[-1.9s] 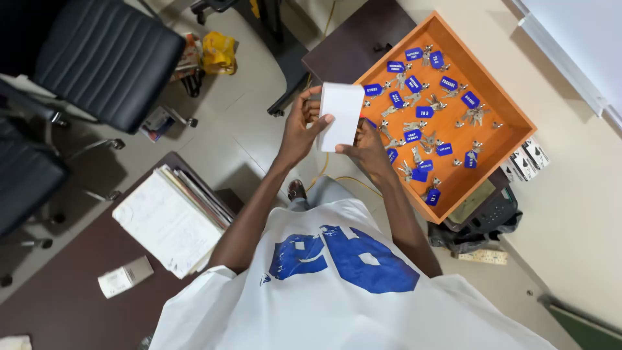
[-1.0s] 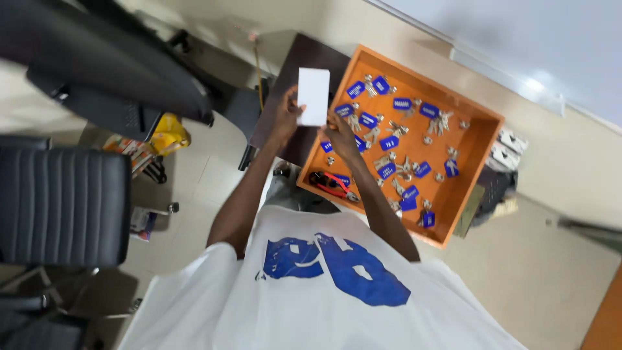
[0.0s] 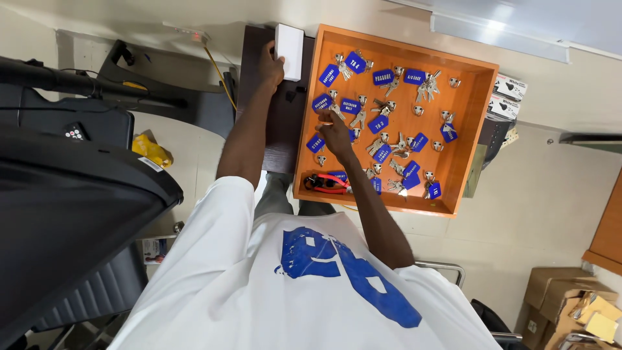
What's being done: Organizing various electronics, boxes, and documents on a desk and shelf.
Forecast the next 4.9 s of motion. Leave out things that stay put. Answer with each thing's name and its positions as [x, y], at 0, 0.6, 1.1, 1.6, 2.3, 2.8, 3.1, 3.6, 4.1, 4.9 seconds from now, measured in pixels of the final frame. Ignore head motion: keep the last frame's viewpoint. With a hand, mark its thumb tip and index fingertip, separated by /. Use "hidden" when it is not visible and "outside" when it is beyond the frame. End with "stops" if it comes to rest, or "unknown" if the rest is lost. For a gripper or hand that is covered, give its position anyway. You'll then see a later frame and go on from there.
left hand: [283, 57]/[274, 42] [292, 71]/[284, 45] [281, 82]/[291, 53] [278, 180]/[274, 161] outside outside outside outside outside outside
right hand: [319, 127]/[318, 113] [324, 130]/[324, 118] [329, 141]/[328, 128] [333, 169]/[331, 159] [213, 312]/[208, 305] outside outside outside outside outside

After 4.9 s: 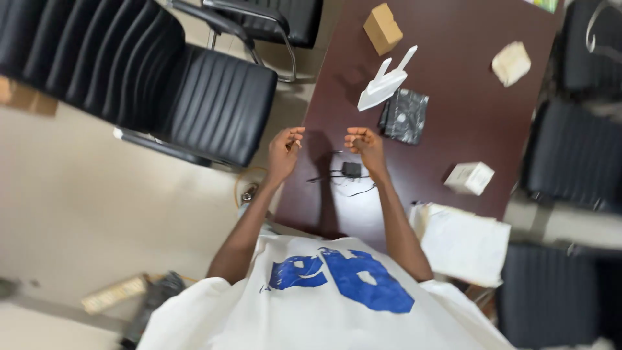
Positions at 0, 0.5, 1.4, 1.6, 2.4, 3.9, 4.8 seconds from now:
small brown cardboard box: [383, 29] [383, 29] [383, 29] [383, 29] [347, 9] outside outside
left hand: [296, 143]/[301, 129] [241, 129]/[249, 117] [339, 32]/[348, 23] [355, 14]/outside outside outside outside
right hand: [352, 137]/[350, 131] [307, 146]/[307, 137] [339, 65]/[341, 59] [351, 44]/[376, 45] [336, 24]/[361, 22] outside outside

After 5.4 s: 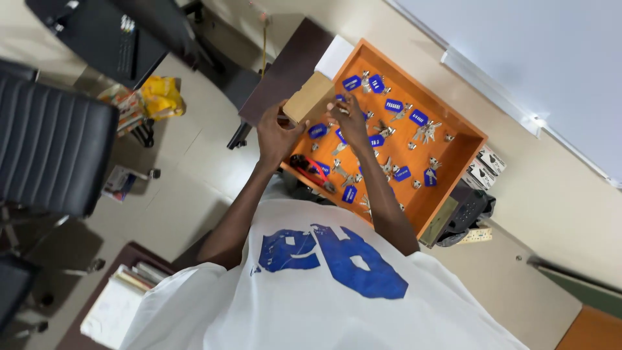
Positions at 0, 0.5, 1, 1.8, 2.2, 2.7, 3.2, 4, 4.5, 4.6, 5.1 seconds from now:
small brown cardboard box: [308, 97] [322, 56] [340, 42] [341, 50] stops
left hand: [307, 123]/[287, 103] [322, 65]/[305, 49] [336, 50]/[323, 36] [334, 59]/[323, 47] [318, 68]/[317, 57] [335, 99]/[343, 77] [371, 203]/[389, 200] outside outside outside outside
right hand: [330, 107]/[339, 93] [323, 65]/[334, 47] [338, 50]/[341, 37] [336, 64]/[343, 52] [343, 77]/[349, 63] [390, 147]/[394, 136] [376, 275]/[384, 272] outside outside outside outside

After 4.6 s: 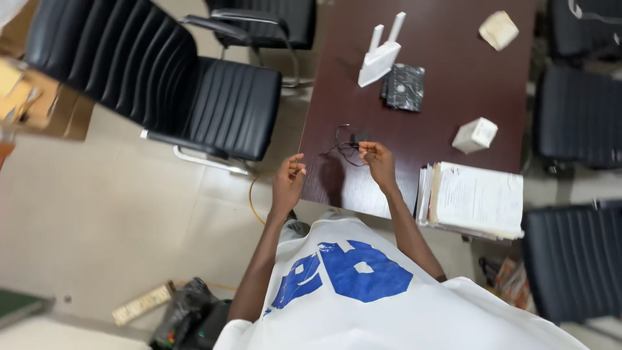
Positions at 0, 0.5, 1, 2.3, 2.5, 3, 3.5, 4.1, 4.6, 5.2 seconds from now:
black patterned package: [404, 87] [404, 87] [404, 87] [402, 79] [403, 76] [413, 103] [388, 139] [373, 217] [383, 296] outside
left hand: [303, 170]/[302, 156] [315, 128]/[317, 117] [344, 105]/[348, 93] [335, 66]/[341, 59] [334, 63]/[339, 58] [347, 84]/[354, 78] [386, 137]/[384, 136] [385, 208]/[381, 211] [390, 293]/[394, 287] outside
right hand: [365, 151]/[363, 143] [378, 143]/[377, 132] [388, 123]/[387, 114] [413, 89]/[416, 97] [412, 86]/[413, 91] [421, 114]/[424, 112] [387, 161]/[392, 163] [370, 232]/[371, 236] [374, 319]/[366, 311] outside

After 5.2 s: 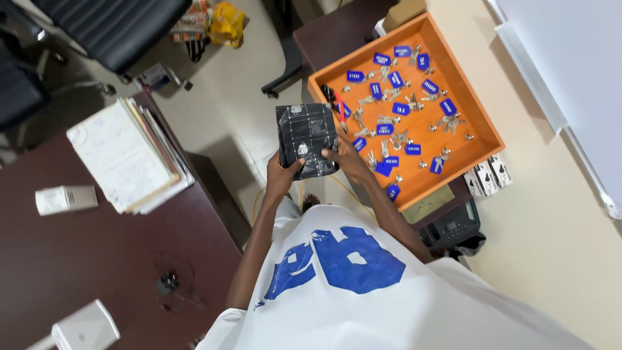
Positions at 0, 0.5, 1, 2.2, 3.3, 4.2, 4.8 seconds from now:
black patterned package: [307, 140] [306, 73] [316, 46] [333, 50] [330, 46] stops
left hand: [303, 158]/[299, 147] [285, 49]/[287, 40] [297, 12]/[300, 2] [317, 49]/[328, 34] [231, 36]/[229, 20] [187, 208]/[176, 203] [120, 314]/[110, 313]
right hand: [323, 151]/[321, 137] [319, 65]/[320, 72] [325, 26]/[331, 25] [336, 28]/[341, 27] [283, 27]/[280, 20] [196, 153]/[186, 152] [123, 254]/[118, 252]

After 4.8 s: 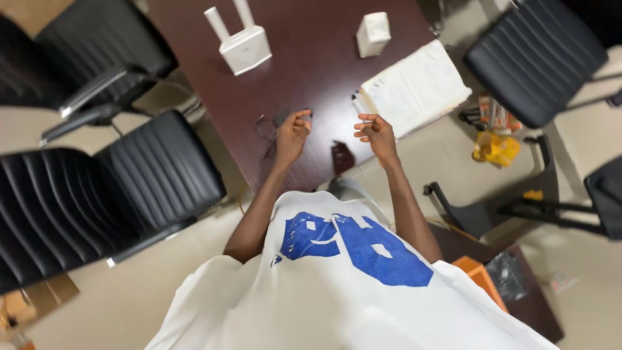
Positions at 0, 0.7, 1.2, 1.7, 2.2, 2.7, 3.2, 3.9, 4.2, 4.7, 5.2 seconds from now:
white router with two antennas: [245, 50] [245, 50] [251, 55] [288, 74] [380, 141] [482, 227] [521, 284] [545, 299] [556, 319] [550, 315] [535, 305]
left hand: [308, 125]/[308, 114] [241, 77]/[217, 59] [242, 65]/[224, 50] [266, 68]/[260, 60] [379, 125]/[380, 118] [516, 217]/[520, 209] [574, 284]/[576, 281] [607, 306]/[609, 309] [568, 289]/[576, 293] [541, 287]/[547, 288] [549, 280]/[553, 279]
right hand: [362, 126]/[360, 118] [293, 64]/[288, 49] [273, 50]/[262, 22] [303, 53]/[301, 43] [403, 147]/[407, 138] [511, 245]/[519, 239] [544, 305]/[551, 306] [575, 319]/[567, 325] [581, 339]/[579, 349] [567, 330]/[581, 347] [550, 319]/[556, 334]

